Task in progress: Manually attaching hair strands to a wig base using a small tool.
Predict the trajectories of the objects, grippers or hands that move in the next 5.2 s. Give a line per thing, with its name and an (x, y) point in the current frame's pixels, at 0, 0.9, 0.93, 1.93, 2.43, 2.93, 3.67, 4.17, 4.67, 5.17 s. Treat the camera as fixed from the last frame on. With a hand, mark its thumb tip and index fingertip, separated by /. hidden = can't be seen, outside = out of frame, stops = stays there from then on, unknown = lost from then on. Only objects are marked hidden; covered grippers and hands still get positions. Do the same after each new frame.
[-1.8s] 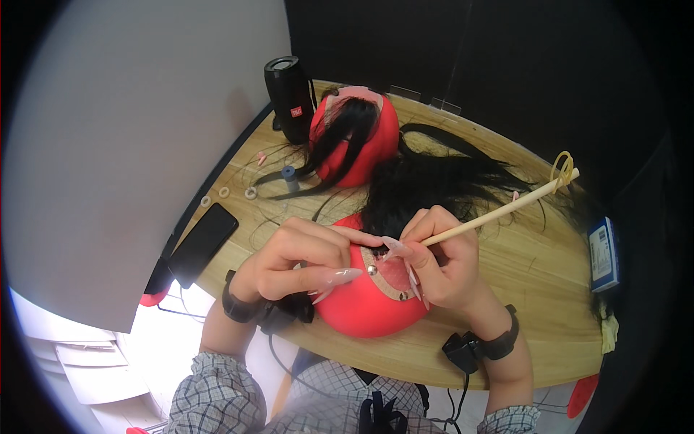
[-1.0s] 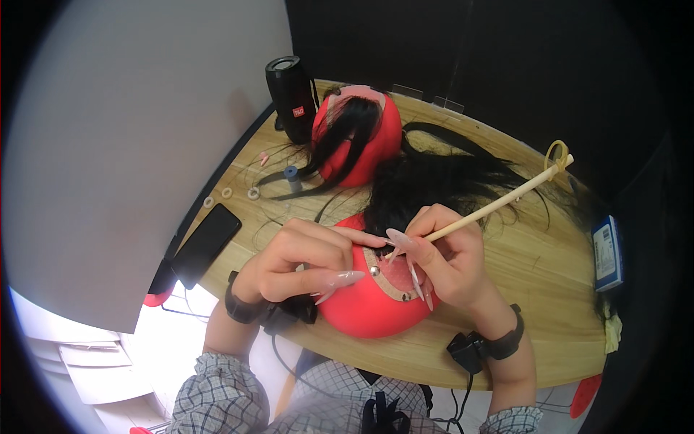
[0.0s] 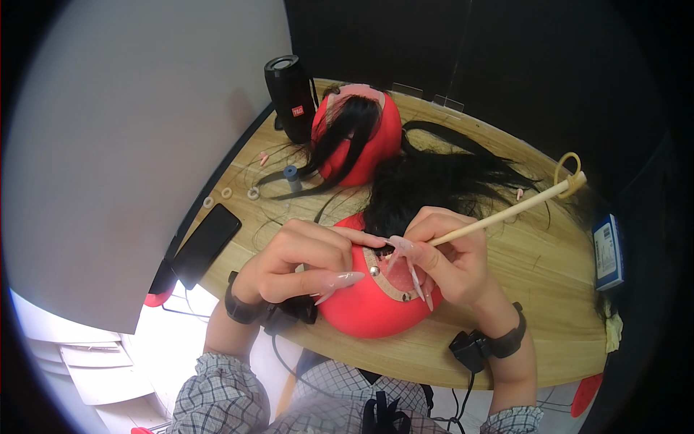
wooden ventilating hook with rubber band: (488, 221) (491, 231) (491, 233) (494, 290) (488, 256) (487, 254) (482, 249) (481, 247) stops
right hand: (406, 245)/(403, 254) (410, 243)/(411, 256) (408, 244)/(410, 255) (404, 274)/(407, 271) (422, 258)/(411, 261) (442, 249)/(433, 259) stops

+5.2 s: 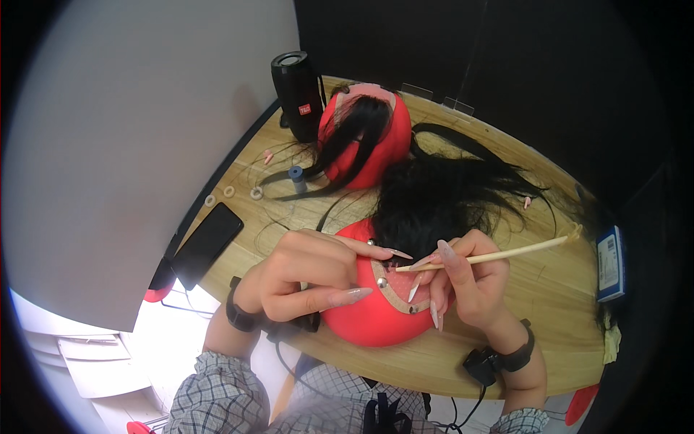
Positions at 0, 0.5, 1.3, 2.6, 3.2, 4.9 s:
wooden ventilating hook with rubber band: (489, 257) (485, 249) (478, 233) (473, 226) (472, 228) (479, 236)
small bundle of black hair strands: (311, 322) (312, 323) (312, 322) hidden (379, 327) (381, 344)
left hand: (351, 298)/(334, 298) (351, 296)/(333, 300) (352, 294)/(333, 300) (357, 319)/(355, 311) (384, 330)/(357, 337) (381, 345)/(363, 352)
right hand: (448, 257)/(442, 265) (449, 249)/(442, 259) (445, 234)/(438, 255) (453, 218)/(427, 249) (451, 226)/(424, 250) (458, 233)/(429, 253)

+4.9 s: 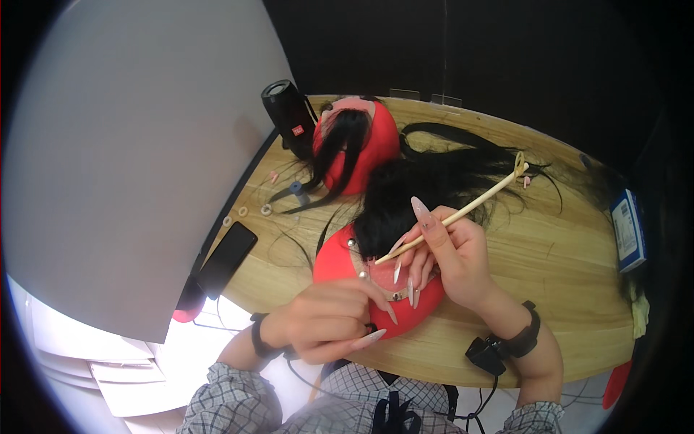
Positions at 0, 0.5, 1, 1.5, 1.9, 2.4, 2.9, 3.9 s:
wooden ventilating hook with rubber band: (453, 217) (449, 225) (452, 213) (456, 221) (468, 210) (470, 207) (456, 198) (495, 180)
small bundle of black hair strands: (370, 328) (369, 326) (365, 323) (365, 321) (339, 325) (309, 328) (303, 317) (295, 304)
left hand: (370, 328)/(354, 336) (369, 329)/(352, 335) (366, 328)/(349, 334) (363, 326)/(351, 331) (339, 304)/(333, 317) (326, 292)/(325, 295) (306, 275)/(300, 292) (318, 237)/(313, 272)
right hand: (430, 217)/(409, 240) (422, 227)/(407, 249) (427, 217)/(412, 243) (423, 220)/(412, 244) (414, 235)/(408, 239) (412, 231)/(406, 236) (427, 205)/(416, 214) (455, 184)/(440, 188)

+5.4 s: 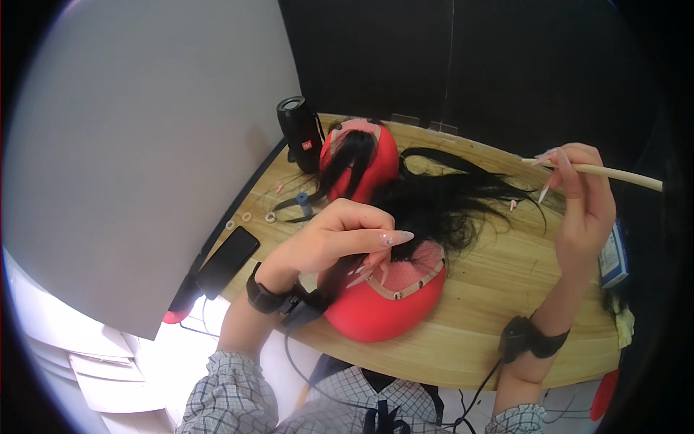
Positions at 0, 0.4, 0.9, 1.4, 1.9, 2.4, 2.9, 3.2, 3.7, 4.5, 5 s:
wooden ventilating hook with rubber band: (602, 171) (616, 157) (466, 252) (401, 257) (402, 264) (400, 265) (402, 265) (436, 253) (456, 231) (470, 272) (458, 281)
small bundle of black hair strands: (334, 279) (337, 273) (317, 246) (307, 249) (297, 245) (284, 237) (297, 228) (309, 230) (314, 231) stops
left hand: (395, 233)/(371, 261) (395, 232)/(374, 259) (334, 190)/(335, 221) (326, 199)/(332, 225) (302, 183)/(300, 219) (279, 158)/(266, 193) (283, 158)/(284, 187) (311, 165)/(315, 192) (321, 166)/(325, 193) (322, 171)/(327, 196) (328, 171)/(331, 197)
right hand: (569, 164)/(553, 154) (606, 151)/(590, 140) (427, 239)/(414, 234) (363, 269)/(377, 247) (368, 254)/(375, 256) (368, 254)/(377, 253) (371, 250)/(379, 249) (388, 231)/(386, 233) (394, 216)/(400, 227) (425, 250)/(418, 265) (411, 257)/(400, 271)

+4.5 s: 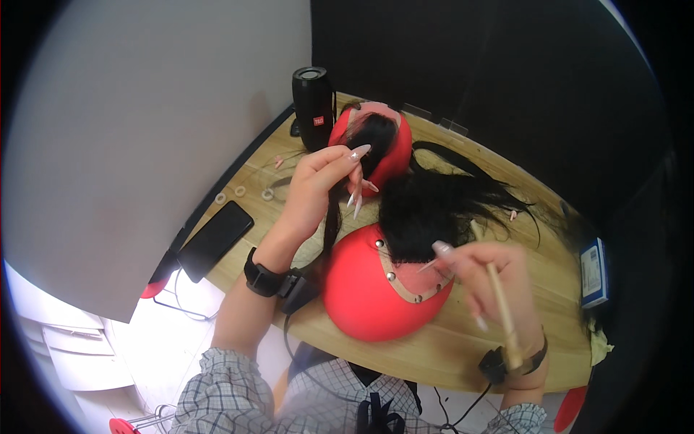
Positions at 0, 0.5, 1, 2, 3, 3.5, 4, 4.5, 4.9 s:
wooden ventilating hook with rubber band: (494, 282) (481, 289) (439, 281) (438, 251) (477, 187) (463, 175) (411, 219) (486, 159) (417, 180)
small bundle of black hair strands: (333, 219) (336, 221) (336, 221) (336, 222) (340, 220) (336, 212) (335, 215) (335, 209) (348, 210)
left hand: (352, 152)/(352, 181) (360, 153)/(358, 184) (360, 154)/(360, 184) (362, 155)/(362, 185) (367, 159)/(364, 187) (352, 151)/(352, 178) (347, 148)/(353, 172) (345, 142)/(349, 168) (358, 157)/(380, 163)
right hand: (454, 255)/(442, 268) (439, 260)/(422, 272) (400, 287)/(404, 271) (412, 235)/(418, 225) (446, 153)/(431, 144) (478, 173)/(473, 170) (386, 224)/(401, 186) (454, 161)/(460, 146) (390, 188)/(382, 141)

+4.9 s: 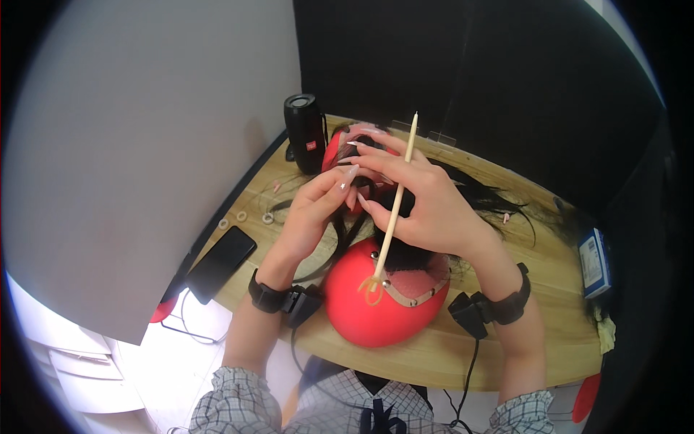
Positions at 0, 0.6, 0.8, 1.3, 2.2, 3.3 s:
wooden ventilating hook with rubber band: (399, 195) (401, 202) (402, 197) (455, 171) (402, 201) (477, 235)
left hand: (344, 179)/(365, 183) (347, 180)/(355, 207) (349, 183)/(355, 208) (306, 175)/(307, 205) (357, 186)/(368, 203) (384, 300)/(362, 304)
right hand: (374, 205)/(364, 163) (377, 200)/(365, 175) (381, 188)/(371, 174) (441, 168)/(434, 156) (383, 199)/(373, 181) (440, 246)/(425, 259)

